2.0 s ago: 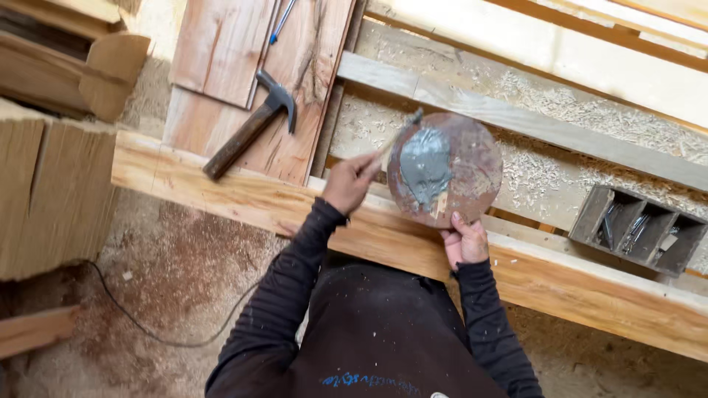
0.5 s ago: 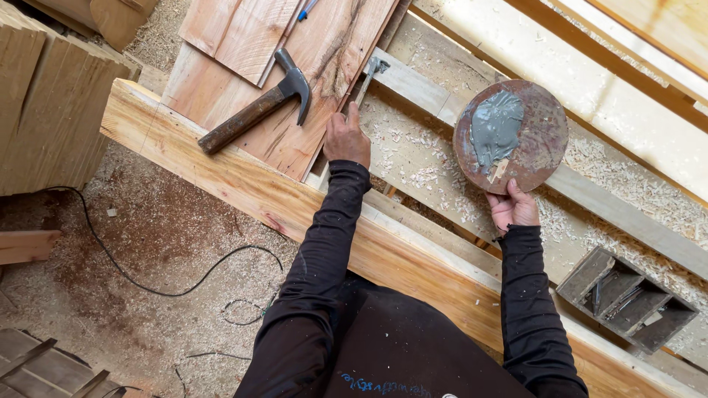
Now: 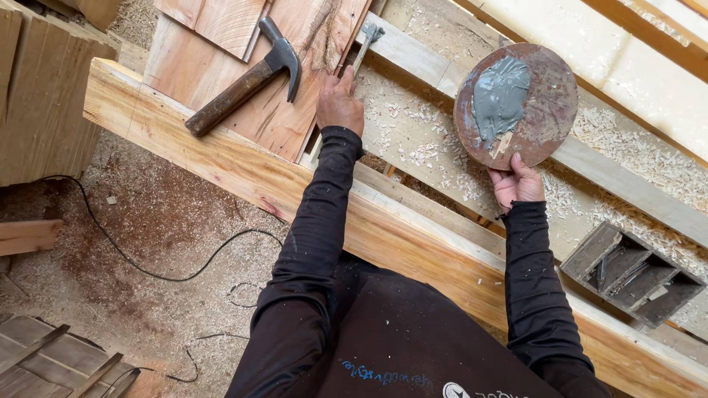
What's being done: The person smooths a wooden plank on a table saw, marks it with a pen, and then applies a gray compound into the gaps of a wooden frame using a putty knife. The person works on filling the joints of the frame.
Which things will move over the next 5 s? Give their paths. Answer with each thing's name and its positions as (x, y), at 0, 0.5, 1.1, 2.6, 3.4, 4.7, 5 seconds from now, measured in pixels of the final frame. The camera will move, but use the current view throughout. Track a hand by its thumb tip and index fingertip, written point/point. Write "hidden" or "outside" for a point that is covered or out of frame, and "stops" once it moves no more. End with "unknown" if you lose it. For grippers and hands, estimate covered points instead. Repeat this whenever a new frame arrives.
round wooden palette with gray compound: (515, 107) (518, 110) (515, 107) (516, 124) (327, 173) (259, 176) (259, 175)
thin wooden spreading stick: (348, 77) (362, 90) (387, 111) (366, 107) (170, 150) (343, 125) (368, 134)
left hand: (350, 91)/(348, 69) (365, 96)/(368, 76) (389, 118)/(398, 93) (380, 109)/(387, 86) (180, 152)/(210, 145) (340, 130)/(347, 142) (366, 145)/(369, 155)
right hand: (518, 158)/(516, 144) (519, 158)/(516, 144) (519, 157)/(516, 143) (519, 173)/(523, 157) (311, 215)/(331, 202) (213, 168)/(224, 165) (212, 169)/(227, 168)

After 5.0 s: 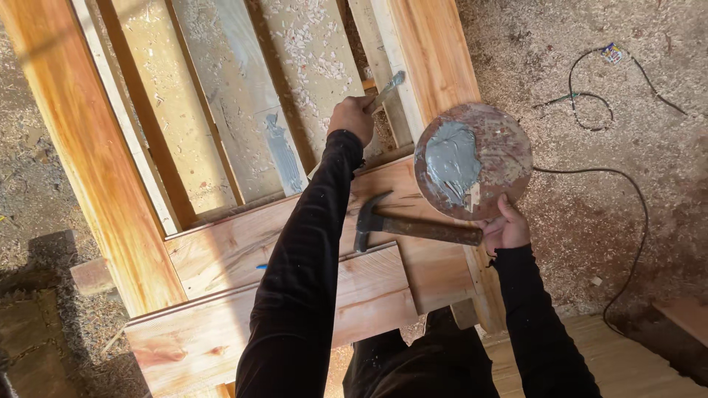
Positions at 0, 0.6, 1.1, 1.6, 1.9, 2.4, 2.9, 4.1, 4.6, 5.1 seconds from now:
round wooden palette with gray compound: (473, 161) (482, 173) (484, 173) (481, 172) (481, 172) (482, 169) (480, 173) (390, 220) (277, 310) (235, 333)
thin wooden spreading stick: (360, 115) (351, 130) (345, 107) (339, 97) (345, 115) (357, 144) (354, 141) (280, 348) outside outside
left hand: (368, 106)/(373, 97) (366, 127)/(374, 103) (357, 106)/(369, 92) (356, 92)/(369, 80) (362, 113)/(377, 102) (377, 150)/(392, 142) (371, 136)/(385, 128) (308, 334)/(325, 310) outside outside/(148, 397)
right hand: (505, 195)/(493, 188) (516, 206)/(503, 201) (516, 208)/(504, 203) (516, 208)/(504, 204) (516, 207)/(505, 204) (516, 206)/(502, 199) (514, 206)/(501, 203) (434, 251)/(431, 235) (319, 343)/(313, 328) (265, 369)/(261, 357)

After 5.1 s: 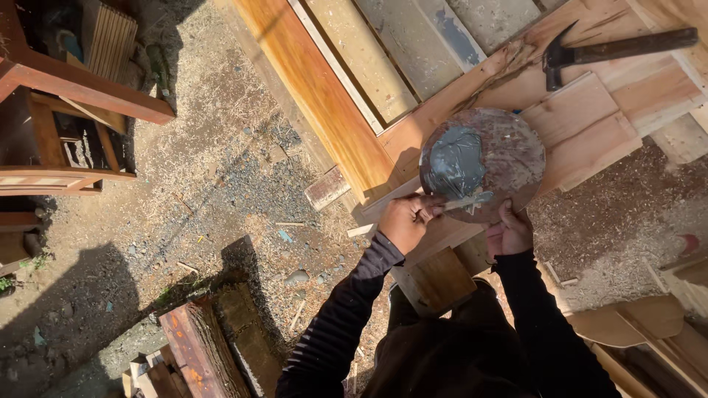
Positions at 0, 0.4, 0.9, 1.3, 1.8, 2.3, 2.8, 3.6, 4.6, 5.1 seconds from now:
round wooden palette with gray compound: (482, 166) (483, 143) (472, 139) (484, 151) (475, 155) stops
thin wooden spreading stick: (415, 214) (373, 104) (350, 53) (346, 40) outside (348, 37) (370, 48) (387, 60) (388, 51) (357, 37)
left hand: (431, 213)/(442, 204) (377, 108)/(390, 96) (353, 60)/(365, 46) (347, 46)/(359, 39) outside (358, 49)/(369, 57) (373, 55)/(385, 66) (383, 71)/(389, 86) (380, 66)/(372, 80) (355, 51)/(361, 65)
right hand: (510, 204)/(500, 200) (490, 184)/(495, 176) (478, 173)/(484, 167) (486, 185)/(496, 183) (373, 124)/(383, 133) (374, 128)/(382, 127) (373, 125)/(389, 132) (358, 146)/(395, 151) (358, 144)/(394, 150) (357, 139)/(393, 149)

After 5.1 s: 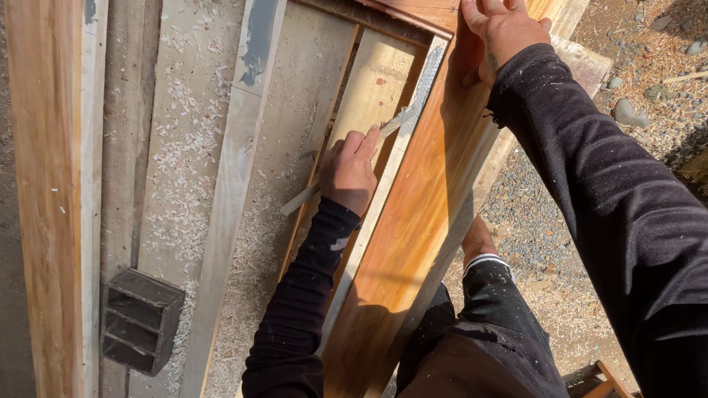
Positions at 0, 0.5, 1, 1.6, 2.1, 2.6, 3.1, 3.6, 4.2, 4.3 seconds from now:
thin wooden spreading stick: (348, 161) (349, 189) (341, 183) (344, 33) outside (374, 32) (236, 15) outside (137, 14) (135, 13)
left hand: (365, 156)/(378, 132) (358, 188)/(376, 162) (355, 179)/(378, 152) (357, 31)/outside (405, 8)/outside (372, 15)/outside (231, 7)/(218, 2) outside outside outside
right hand: (474, 81)/(464, 2) (480, 76)/(468, 0) (484, 69)/(463, 5) (499, 56)/outside outside outside outside stops

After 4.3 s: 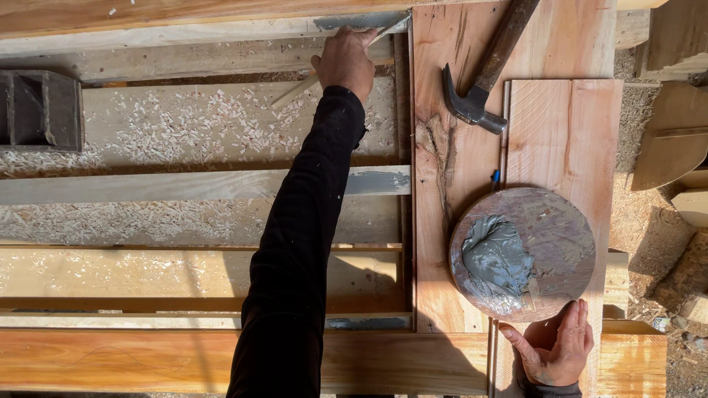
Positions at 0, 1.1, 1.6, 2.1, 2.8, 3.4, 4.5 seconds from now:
thin wooden spreading stick: (341, 61) (383, 93) (402, 103) (397, 172) (437, 275) outside (570, 214)
claw hammer with wooden handle: (499, 55) (499, 55) (499, 55) (499, 55) (499, 55) (499, 55) (527, 42)
left hand: (360, 54)/(374, 34) (384, 93)/(389, 63) (413, 108)/(396, 81) (402, 177)/(393, 147) (439, 274)/(435, 255) outside (584, 225)/(559, 203)
right hand: (504, 333)/(575, 308) (504, 333)/(576, 306) (505, 333)/(575, 306) (505, 336)/(574, 308) (519, 344)/(581, 312) (572, 240)/(571, 241) (578, 24)/(555, 5)

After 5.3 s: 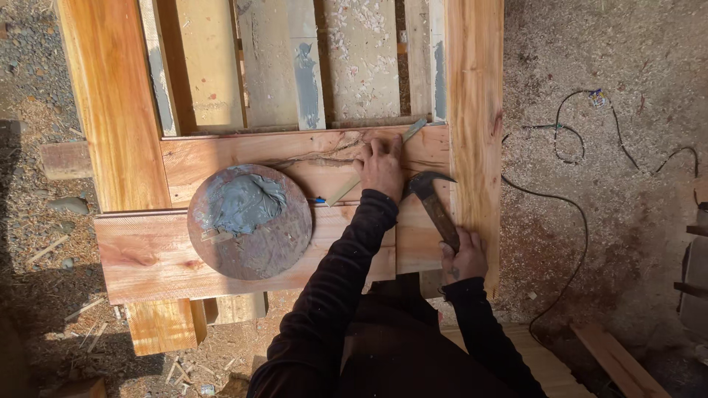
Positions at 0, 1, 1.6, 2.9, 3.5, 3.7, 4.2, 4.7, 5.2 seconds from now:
round wooden palette with gray compound: (250, 222) (250, 222) (250, 222) (250, 222) (260, 217) (264, 214) (282, 221) (337, 224) (332, 217)
thin wooden spreading stick: (376, 163) (330, 182) (331, 181) (237, 151) (136, 217) (139, 231) (190, 181) (241, 153) (220, 149)
left hand: (388, 156)/(396, 133) (346, 172)/(347, 151) (346, 174)/(339, 152) (259, 145)/(274, 135) (155, 227)/(175, 199) (156, 244)/(177, 219) (185, 183)/(200, 168) (255, 152)/(272, 134) (241, 146)/(257, 130)
right hand: (444, 240)/(458, 223) (444, 244)/(459, 227) (444, 245)/(459, 227) (344, 211)/(343, 195) (322, 199)/(327, 190) (324, 197)/(329, 191) (342, 198)/(340, 192) (391, 197)/(387, 193) (385, 180)/(381, 177)

